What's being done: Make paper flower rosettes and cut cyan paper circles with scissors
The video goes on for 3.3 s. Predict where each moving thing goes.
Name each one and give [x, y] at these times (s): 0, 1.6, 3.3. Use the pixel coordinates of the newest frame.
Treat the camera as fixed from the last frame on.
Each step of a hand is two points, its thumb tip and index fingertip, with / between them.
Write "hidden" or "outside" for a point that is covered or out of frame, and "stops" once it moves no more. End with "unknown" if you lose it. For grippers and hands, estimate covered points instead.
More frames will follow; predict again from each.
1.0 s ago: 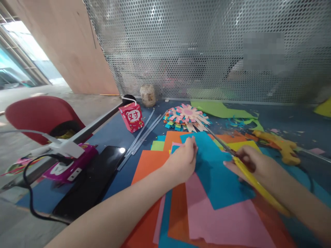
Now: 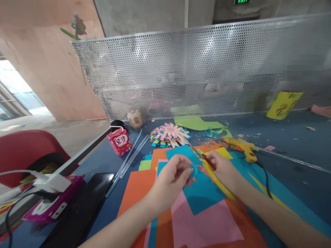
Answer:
yellow-handled scissors: [205, 164] [217, 168] [212, 182]
small cyan paper circle: [192, 170] [195, 173] [181, 154]
left hand: [194, 168]/[190, 169] [193, 167]/[190, 175] [180, 163]/[180, 168]
right hand: [196, 166]/[207, 164] [201, 168]/[210, 165] [197, 186]/[207, 185]

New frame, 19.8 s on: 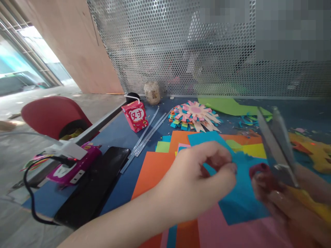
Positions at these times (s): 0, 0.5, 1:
yellow-handled scissors: [289, 178] [301, 180] [298, 193]
small cyan paper circle: [240, 164] [256, 191] [256, 195]
left hand: [235, 169]/[231, 175] [242, 189]/[245, 198] [264, 199]/[248, 197]
right hand: [253, 188]/[259, 179] [254, 197]/[262, 180] [249, 197]/[267, 192]

